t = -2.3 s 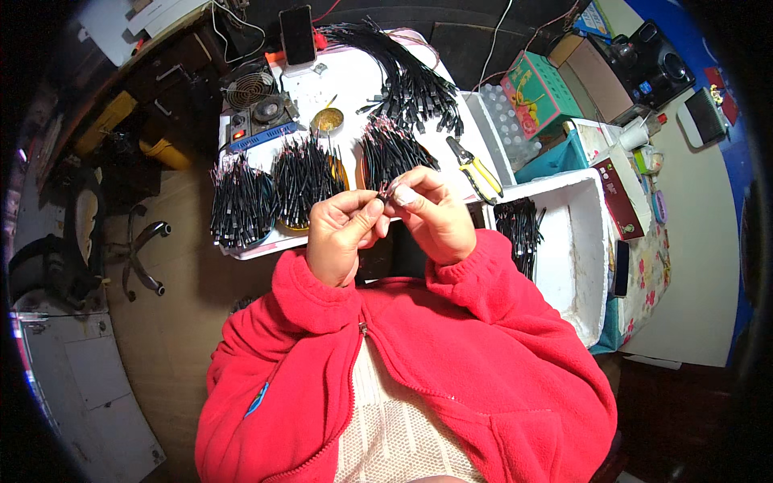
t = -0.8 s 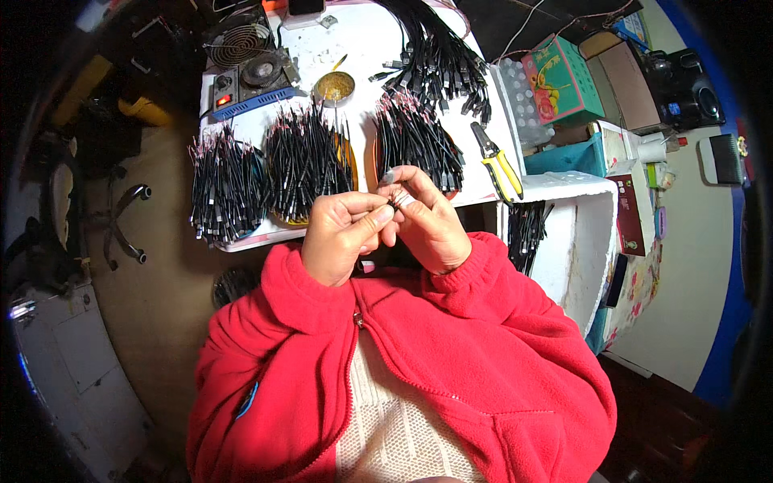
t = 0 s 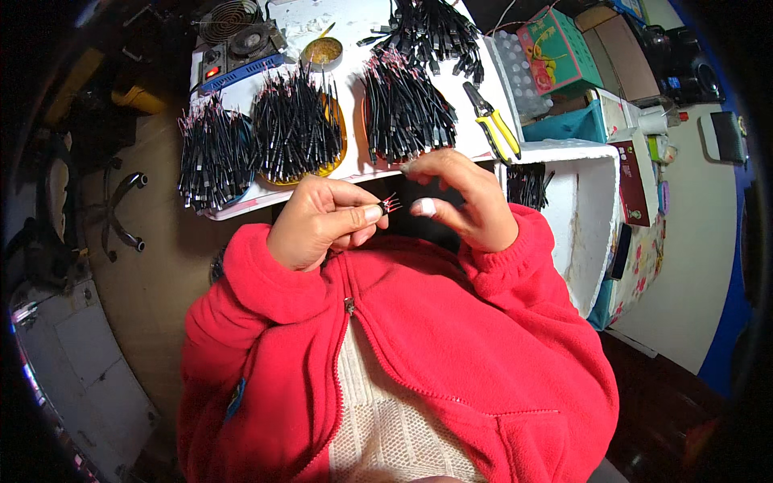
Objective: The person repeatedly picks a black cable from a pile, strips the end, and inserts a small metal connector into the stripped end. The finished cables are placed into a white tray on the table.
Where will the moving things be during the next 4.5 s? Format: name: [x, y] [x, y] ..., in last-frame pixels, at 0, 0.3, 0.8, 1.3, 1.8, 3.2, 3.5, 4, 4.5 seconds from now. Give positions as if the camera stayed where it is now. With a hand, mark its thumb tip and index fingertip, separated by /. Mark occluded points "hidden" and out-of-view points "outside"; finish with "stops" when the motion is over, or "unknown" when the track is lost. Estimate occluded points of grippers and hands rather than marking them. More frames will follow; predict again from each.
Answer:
black multi-lead cable: [384, 208] [397, 225] [398, 213] [404, 210] [399, 214] [387, 248] [394, 241] stops
left hand: [376, 212]/[381, 224] [388, 229]/[392, 240] [387, 220]/[390, 219] [392, 221]/[396, 212] [392, 224]/[396, 221] [373, 241]/[388, 237] [381, 239]/[385, 236] [378, 237]/[391, 229] [376, 243]/[391, 235]
right hand: [422, 199]/[421, 177] [419, 226]/[416, 208] [420, 212]/[416, 205] [417, 212]/[413, 216] [415, 215]/[421, 205] [420, 248]/[413, 234] [410, 245]/[406, 244] [409, 243]/[412, 230] [412, 241]/[414, 229]

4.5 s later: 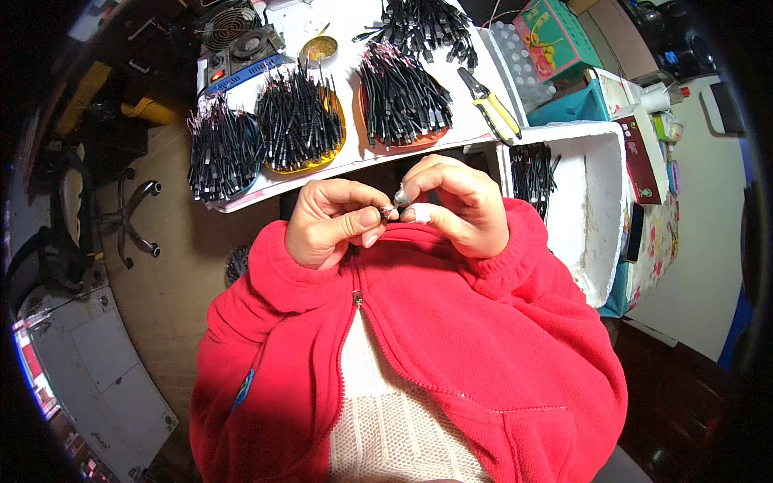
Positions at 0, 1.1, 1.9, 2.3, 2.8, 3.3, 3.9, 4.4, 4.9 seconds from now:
black multi-lead cable: [385, 214] [393, 218] [389, 217] [384, 206] [319, 69] [321, 52] [321, 50] [277, 37] [240, 55]
left hand: [371, 215]/[386, 208] [382, 219]/[391, 214] [376, 216]/[390, 209] [373, 212]/[383, 199] [314, 77]/[315, 68] [321, 48]/[316, 46] [320, 49]/[313, 50] [274, 38]/[269, 35] [236, 53]/[238, 48]
right hand: [407, 213]/[409, 200] [413, 221]/[413, 210] [403, 217]/[409, 207] [401, 210]/[399, 196] [411, 165]/[403, 159] [422, 155]/[418, 157] [421, 150]/[414, 151] [412, 171]/[408, 171] [411, 172]/[402, 169]

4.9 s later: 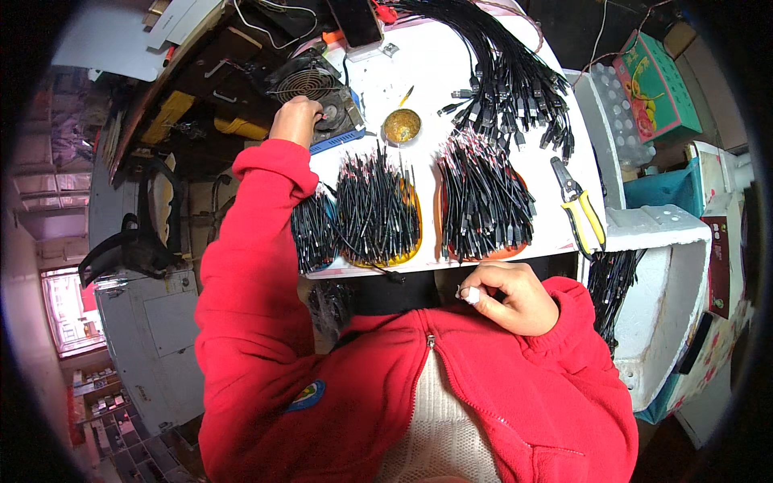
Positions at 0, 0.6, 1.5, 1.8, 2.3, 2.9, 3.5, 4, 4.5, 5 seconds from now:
black multi-lead cable: [321, 116] [323, 115] [429, 332] [703, 395] [618, 265] hidden hidden hidden hidden hidden
short black cable: hidden hidden hidden hidden hidden hidden [244, 204] [307, 238] [335, 267] [386, 293]
short black cable: hidden hidden hidden hidden hidden hidden hidden [390, 168] [379, 276] [392, 301]
left hand: [316, 114]/[318, 108] [315, 114]/[315, 114] [430, 327]/[442, 299] [418, 298]/[432, 262] [382, 297]/[390, 285] [313, 193]/[300, 198] [251, 208]/[254, 201] [306, 239]/[318, 241] [326, 240]/[335, 236] [380, 273]/[396, 261]
right hand: [474, 296]/[467, 291] [473, 289]/[467, 285] [412, 353]/[420, 332] [680, 404]/[673, 385] [612, 272]/[618, 280] [599, 273]/[606, 278] [523, 275]/[527, 268] [381, 188]/[402, 187] [372, 256]/[385, 255] [411, 309]/[426, 302]

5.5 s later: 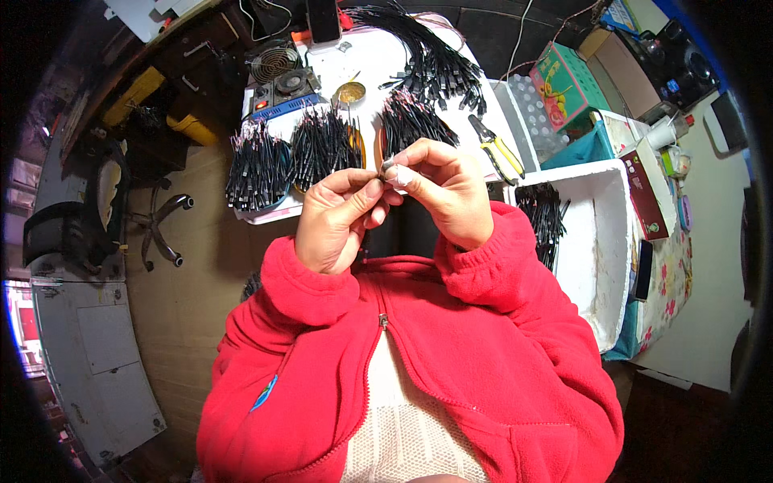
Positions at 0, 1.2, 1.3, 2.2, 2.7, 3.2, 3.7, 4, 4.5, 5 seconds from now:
short black cable: [382, 180] [403, 244] [401, 248] [402, 150] [360, 185] [400, 143] [407, 138] [406, 146] [399, 155] [411, 164]
short black cable: hidden hidden hidden hidden [433, 134] [409, 155] hidden hidden hidden hidden
left hand: [372, 182]/[386, 177] [391, 252]/[399, 240] [389, 255]/[396, 241] [394, 157]/[404, 153] [358, 186]/[371, 184] [398, 128]/[408, 128] [402, 142]/[402, 133] [399, 151]/[410, 152] [396, 162]/[395, 151] [405, 169]/[404, 160]
right hand: [396, 172]/[391, 168] [421, 237]/[410, 229] [421, 237]/[409, 234] [424, 145]/[418, 139] [439, 132]/[447, 132] [415, 177]/[425, 171] [417, 137]/[416, 130] [424, 143]/[417, 140] [417, 177]/[419, 174] [444, 175]/[439, 163]

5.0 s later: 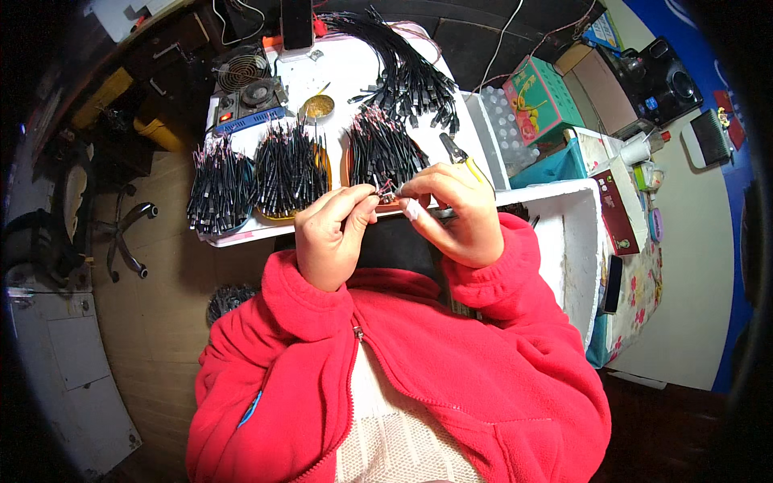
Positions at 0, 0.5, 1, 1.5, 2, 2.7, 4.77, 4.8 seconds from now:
short black cable: [380, 194] [391, 206] [387, 202] [368, 181] [344, 175] [268, 96] [362, 208] [363, 209]
long black USB cable: hidden hidden hidden hidden [401, 64] [308, 213] hidden hidden
left hand: [374, 200]/[373, 189] [381, 211]/[394, 212] [377, 207]/[392, 208] [362, 186]/[373, 190] [338, 181]/[349, 183] [268, 100]/[284, 102] [356, 212]/[368, 212] [357, 212]/[368, 212]
right hand: [415, 207]/[411, 195] [405, 211]/[407, 204] [399, 197]/[395, 196] [395, 103]/[396, 107] [400, 60]/[417, 60] [347, 267]/[352, 257] [382, 195]/[369, 184] [385, 191]/[373, 180]

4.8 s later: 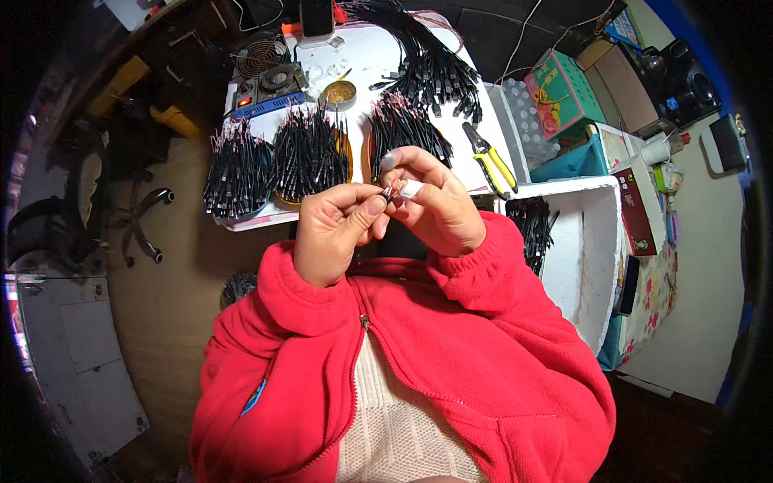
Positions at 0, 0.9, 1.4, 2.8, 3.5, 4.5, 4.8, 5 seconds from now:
short black cable: [385, 194] [385, 197] [389, 203] [388, 225] [388, 228] [385, 256] [372, 248] [373, 250]
left hand: [379, 198]/[391, 198] [379, 202]/[392, 200] [385, 218]/[391, 221] [379, 237]/[383, 226] [380, 238]/[383, 232] [376, 258]/[383, 253] [357, 248]/[372, 242] [359, 248]/[374, 237]
right hand: [408, 177]/[396, 166] [393, 185]/[389, 172] [392, 197]/[400, 210] [412, 231]/[416, 212] [408, 232]/[411, 211] [402, 261]/[402, 246] [403, 248]/[401, 223] [396, 255]/[390, 233]

